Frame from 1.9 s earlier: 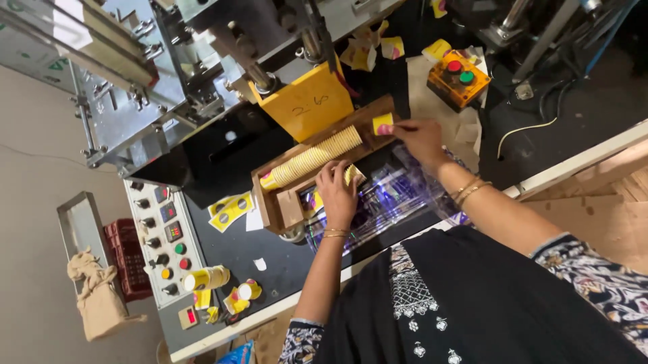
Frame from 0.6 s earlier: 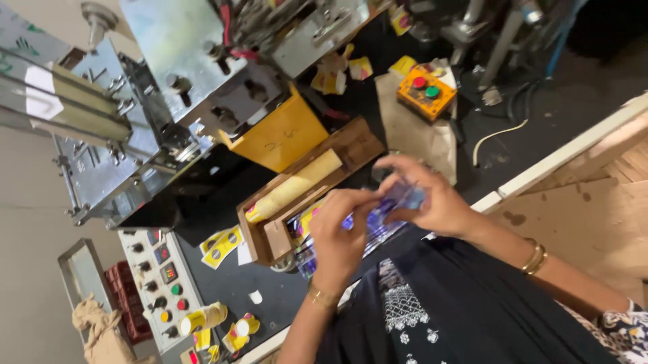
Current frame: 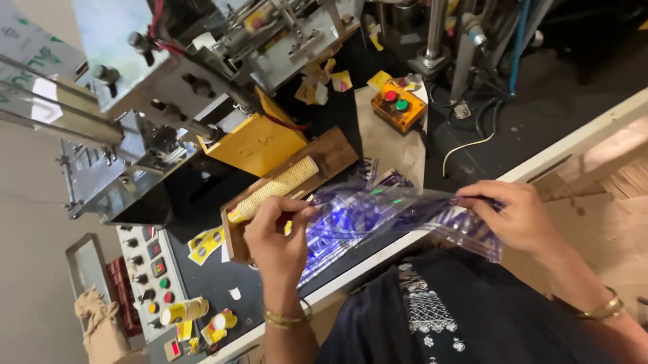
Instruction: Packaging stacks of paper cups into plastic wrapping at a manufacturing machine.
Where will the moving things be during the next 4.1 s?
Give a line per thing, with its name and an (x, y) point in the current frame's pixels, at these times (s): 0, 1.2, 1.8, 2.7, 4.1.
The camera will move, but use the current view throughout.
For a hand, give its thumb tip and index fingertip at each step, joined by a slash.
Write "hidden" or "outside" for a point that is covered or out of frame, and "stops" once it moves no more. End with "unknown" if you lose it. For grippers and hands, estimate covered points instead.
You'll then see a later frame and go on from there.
clear plastic sleeve with blue print: (395, 210) (434, 224) outside outside outside
left hand: (305, 207)/(298, 206) (346, 259)/(335, 263) outside outside outside
right hand: (466, 203)/(458, 194) (486, 200)/(486, 200) outside/(370, 349) outside outside

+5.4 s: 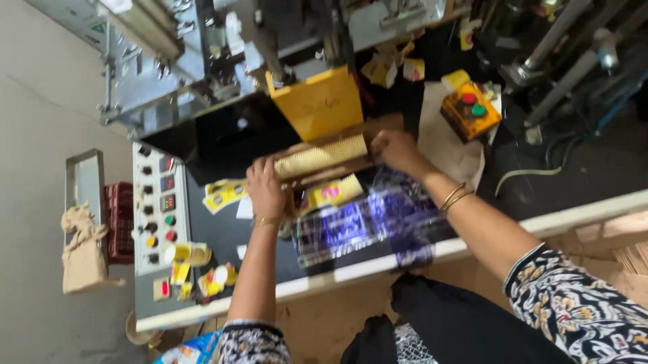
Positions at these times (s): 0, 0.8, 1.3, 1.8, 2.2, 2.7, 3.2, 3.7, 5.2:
long stack of yellow paper cups: (318, 158) (303, 234) (243, 331) outside outside outside outside outside outside
clear plastic sleeve with blue print: (405, 217) (398, 278) (351, 252) (334, 258) (343, 199) (437, 262) (493, 321) (498, 330) (417, 317)
left hand: (277, 179)/(273, 157) (281, 186)/(282, 162) (284, 203)/(294, 173) (305, 230)/(327, 191) (336, 238)/(347, 207) (384, 363)/(374, 359) (507, 313)/(487, 303) (458, 314)/(488, 309) (410, 321)/(414, 315)
right hand: (380, 142)/(377, 147) (388, 268)/(401, 279) (365, 184)/(369, 182) (318, 200)/(322, 198) (373, 248)/(377, 251) outside (517, 307)/(530, 316) (534, 312)/(537, 317) (425, 316)/(430, 312)

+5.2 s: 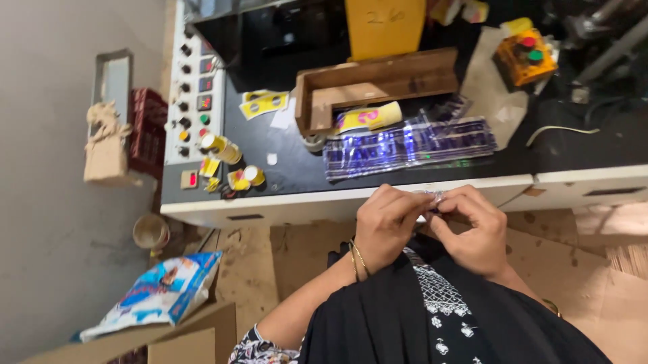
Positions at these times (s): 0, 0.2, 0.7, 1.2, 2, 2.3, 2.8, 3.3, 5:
long stack of yellow paper cups: (425, 214) (415, 220) (404, 228) (387, 218) (132, 361) outside hidden hidden hidden
clear plastic sleeve with blue print: (427, 208) (416, 214) (402, 224) (389, 215) (132, 360) outside hidden hidden hidden
short stack of yellow paper cups: (379, 116) (379, 116) (379, 116) (379, 116) (379, 116) (379, 116) (379, 116) (416, 118) (336, 97)
left hand: (421, 207)/(428, 197) (408, 222)/(416, 209) (399, 228)/(400, 228) (376, 215)/(379, 211) (249, 303)/(245, 301) outside/(85, 362) (316, 208)/(317, 192) (410, 129)/(432, 111) outside
right hand: (433, 214)/(440, 209) (428, 217)/(431, 211) (412, 223)/(415, 215) (401, 229)/(406, 228) (453, 201)/(431, 198) (371, 195)/(365, 191) (374, 217)/(367, 209) (455, 194)/(452, 181) unknown

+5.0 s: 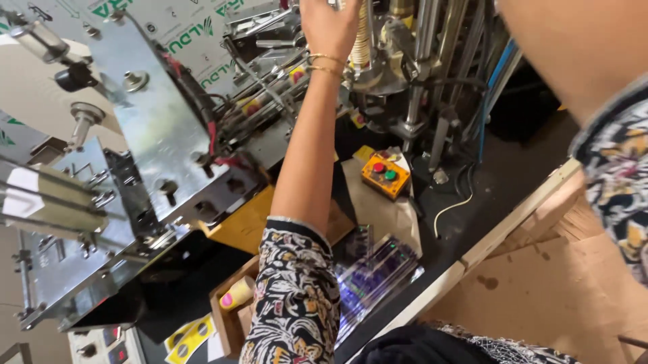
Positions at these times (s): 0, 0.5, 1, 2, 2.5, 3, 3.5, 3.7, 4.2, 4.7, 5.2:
long stack of yellow paper cups: (358, 30) (369, 44) (372, 73) (299, 248) (293, 258) (280, 267) (270, 274) (267, 274) (276, 265) stops
short stack of yellow paper cups: hidden hidden hidden hidden hidden hidden (327, 229) (351, 225) (311, 275) (322, 279) (322, 279)
left hand: outside outside (358, 104)/(342, 82) (256, 300)/(247, 289) (266, 295)/(247, 274) (314, 253)/(301, 237) (319, 248)/(304, 232) (306, 254)/(291, 239) (303, 294)/(291, 278) (342, 306)/(338, 297) (342, 288)/(331, 282)

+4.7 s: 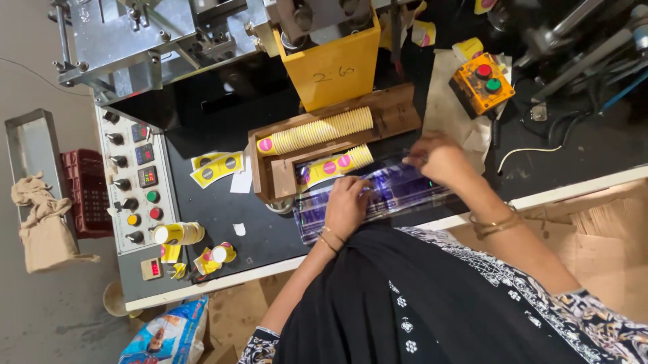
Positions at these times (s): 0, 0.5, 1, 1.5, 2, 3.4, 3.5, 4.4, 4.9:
long stack of yellow paper cups: (315, 131) (315, 131) (315, 131) (315, 131) (321, 134) (446, 207) (460, 213) (636, 253) (600, 248)
left hand: (368, 194)/(369, 185) (378, 178)/(369, 168) (348, 174)/(348, 163) (351, 169)/(350, 156) (287, 163)/(271, 137) (407, 202)/(412, 154) (433, 190)/(427, 133) (595, 171)/(570, 124) (570, 244)/(544, 180)
right hand: (407, 162)/(412, 156) (411, 167)/(418, 154) (385, 172)/(388, 135) (396, 137)/(400, 124) (375, 131)/(383, 117) (448, 143)/(466, 93) (451, 148)/(467, 93) (641, 191)/(632, 120) (581, 191)/(572, 118)

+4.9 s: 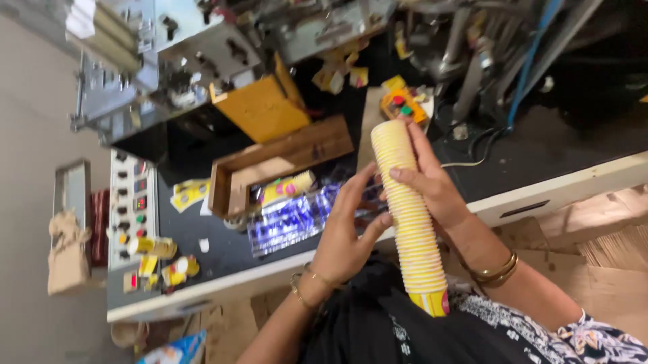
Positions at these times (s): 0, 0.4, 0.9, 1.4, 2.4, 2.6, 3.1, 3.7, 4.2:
long stack of yellow paper cups: (412, 217) (321, 192) (257, 176) (242, 160) (223, 152) (221, 153) (214, 154) (205, 156) (205, 164)
left hand: (387, 214)/(365, 163) (313, 285)/(325, 260) (262, 265)/(272, 239) (244, 239)/(251, 221) (237, 214)/(242, 195) (237, 211)/(243, 195) (232, 202)/(238, 181) (238, 204)/(240, 186) (237, 211)/(241, 181)
right hand: (396, 171)/(404, 119) (343, 162)/(358, 115) (296, 149)/(320, 107) (285, 134)/(314, 93) (272, 133)/(313, 92) (272, 134)/(311, 92) (267, 137)/(307, 93) (262, 141)/(302, 93) (278, 142)/(324, 93)

